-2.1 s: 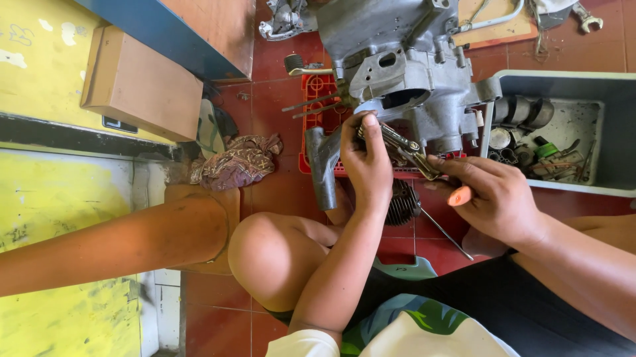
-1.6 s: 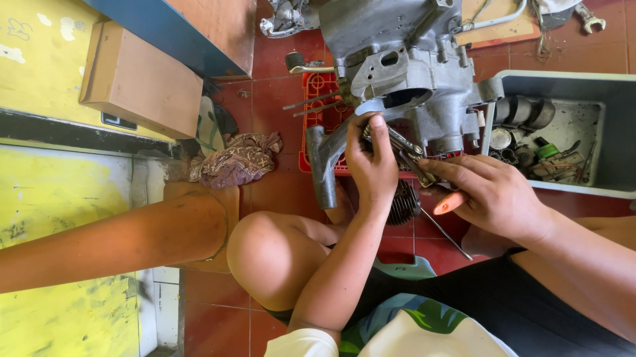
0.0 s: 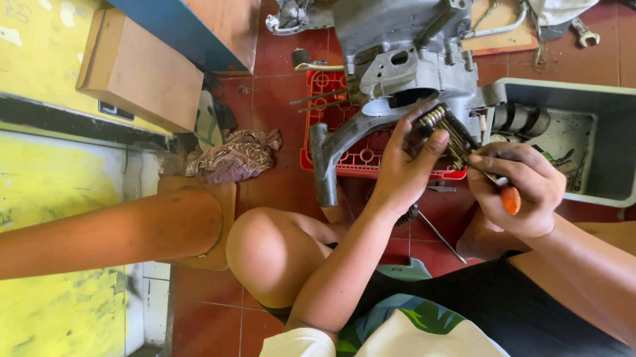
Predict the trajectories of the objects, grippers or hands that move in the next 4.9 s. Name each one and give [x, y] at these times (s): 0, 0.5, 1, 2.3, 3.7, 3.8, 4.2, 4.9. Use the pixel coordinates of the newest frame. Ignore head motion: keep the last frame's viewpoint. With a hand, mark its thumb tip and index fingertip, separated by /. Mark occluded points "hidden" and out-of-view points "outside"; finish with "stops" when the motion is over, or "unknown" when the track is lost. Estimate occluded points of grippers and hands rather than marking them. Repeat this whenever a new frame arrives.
metal gear cluster: [445, 132] [437, 128] [433, 127] [425, 127] [427, 131] stops
orange-handled brush: [503, 189] [481, 170] [508, 173] [480, 179] [484, 184] [486, 181] [491, 170] [476, 169]
left hand: [442, 138]/[437, 105] [437, 138]/[420, 101] [423, 127]/[413, 99] [408, 126]/[397, 95] [409, 130]/[405, 98] [408, 131]/[403, 96] [411, 133]/[397, 100] [423, 146]/[405, 112]
right hand: [471, 160]/[475, 164] [460, 158]/[474, 142] [488, 153]/[486, 137] [455, 182]/[473, 126] [474, 179]/[490, 129] [476, 173]/[475, 129] [467, 174]/[465, 131] [459, 166]/[459, 127]

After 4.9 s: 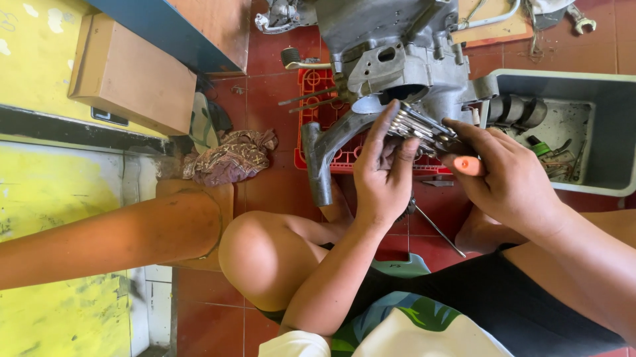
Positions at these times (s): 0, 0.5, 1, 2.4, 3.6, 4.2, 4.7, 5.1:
metal gear cluster: [419, 130] [433, 136] [454, 151] [408, 138] [404, 138] [410, 138] [401, 135] [393, 135]
orange-handled brush: [470, 165] [480, 166] [488, 174] [473, 197] [484, 187] [482, 172] [463, 203] [457, 194]
left hand: [414, 144]/[395, 109] [427, 153]/[407, 120] [448, 171]/[445, 149] [414, 131]/[422, 122] [407, 128]/[409, 130] [420, 135]/[419, 145] [407, 128]/[405, 147] [397, 125]/[395, 113]
right hand: [452, 162]/[451, 122] [461, 159]/[459, 120] [461, 171]/[464, 128] [451, 199]/[456, 161] [473, 196]/[449, 159] [456, 155]/[466, 152] [456, 170]/[428, 174] [455, 168]/[431, 168]

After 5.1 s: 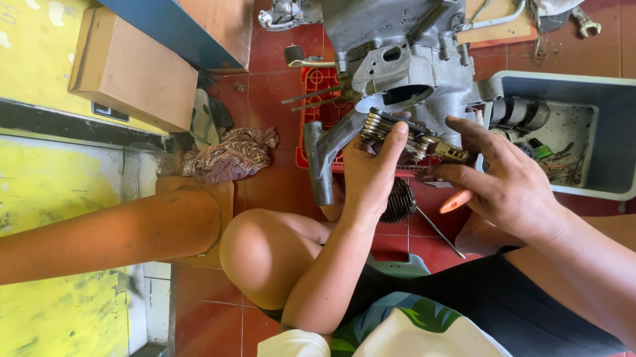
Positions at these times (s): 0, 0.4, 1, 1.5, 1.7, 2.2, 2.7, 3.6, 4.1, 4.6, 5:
metal gear cluster: [397, 135] [396, 134] [401, 140] [401, 141] [403, 140] [429, 145] [428, 148] [446, 155] [446, 156] [442, 152] [442, 158]
orange-handled brush: [460, 195] [459, 197] [456, 206] [455, 205] [463, 197] [473, 213] [476, 204] [485, 184] [483, 168] [484, 170] [489, 159]
left hand: [402, 125]/[399, 112] [401, 123]/[400, 113] [407, 130]/[410, 137] [409, 132]/[397, 158] [408, 130]/[406, 147] [441, 152]/[446, 129] [435, 151]/[438, 152] [445, 167]/[465, 146] [452, 181]/[458, 163] [445, 171]/[452, 154] [447, 175]/[448, 158]
right hand: [458, 169]/[434, 169] [455, 176]/[438, 166] [469, 217]/[433, 163] [459, 187]/[435, 165] [440, 177]/[438, 160] [432, 204]/[457, 177] [462, 217]/[455, 181] [451, 205]/[472, 175] [448, 184]/[481, 166] [452, 186]/[459, 139] [451, 184]/[454, 151]

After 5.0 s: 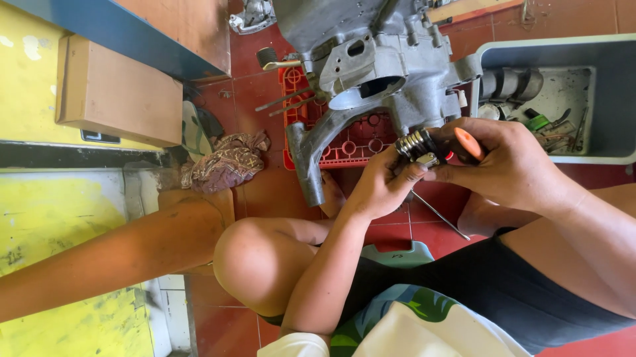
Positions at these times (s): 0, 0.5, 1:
metal gear cluster: [418, 149] [427, 164] [429, 154]
orange-handled brush: [465, 146] [474, 155] [487, 167]
left hand: [422, 168]/[427, 147] [442, 200]/[439, 164] [441, 185]/[438, 151]
right hand: [430, 175]/[430, 141] [440, 189]/[434, 154] [459, 181]/[445, 125]

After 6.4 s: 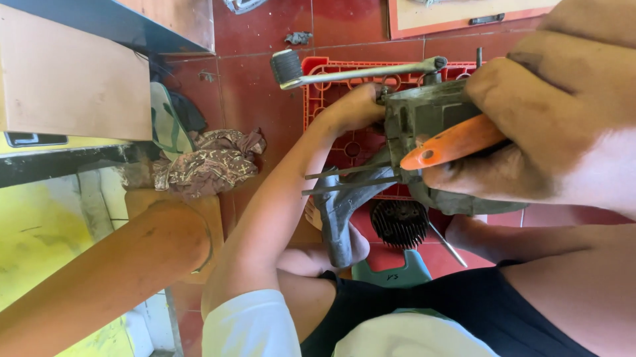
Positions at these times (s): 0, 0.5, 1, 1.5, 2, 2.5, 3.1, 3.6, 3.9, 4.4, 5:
grey metal engine crankcase: [442, 144] [454, 136] [476, 131] [463, 141] [468, 129] [463, 111] [483, 120] [490, 107] [477, 103] [471, 107] [482, 136]
orange-handled brush: hidden hidden [619, 111] [459, 64] [408, 38] [498, 28] [627, 13] [585, 145] [509, 185] [475, 186] [473, 196]
left hand: [399, 113]/[399, 111] [409, 112]/[399, 116] [413, 101]/[408, 108] [399, 104]/[407, 91] [394, 114]/[407, 104] [362, 88]/[363, 87] [422, 182]/[373, 68] [402, 110]/[389, 56] [363, 79]/[370, 55] [346, 86]/[373, 75] [380, 139]/[395, 112]

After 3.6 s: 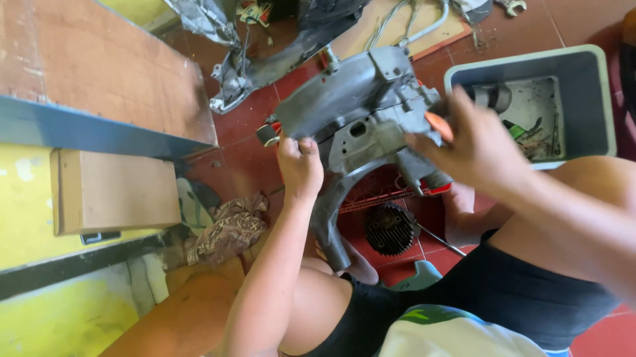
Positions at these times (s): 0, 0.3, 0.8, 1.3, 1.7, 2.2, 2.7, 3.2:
grey metal engine crankcase: [370, 124] [375, 125] [378, 129] [387, 144] [386, 138] [369, 131] [368, 136] [367, 167]
orange-handled brush: [441, 128] [423, 172] [391, 178] [397, 187] [389, 188] [383, 174] [404, 178] [446, 167]
left hand: [304, 139]/[304, 114] [292, 131]/[305, 117] [297, 141]/[319, 130] [315, 165]/[330, 147] [320, 161]/[344, 131] [323, 124]/[329, 134] [313, 131]/[320, 130] [336, 151]/[315, 127]
right hand: [409, 144]/[431, 120] [399, 154]/[400, 173] [375, 138]/[372, 161] [372, 164]/[380, 178] [367, 174]/[376, 180] [361, 168]/[368, 176] [384, 185]/[413, 187] [430, 171]/[442, 166]

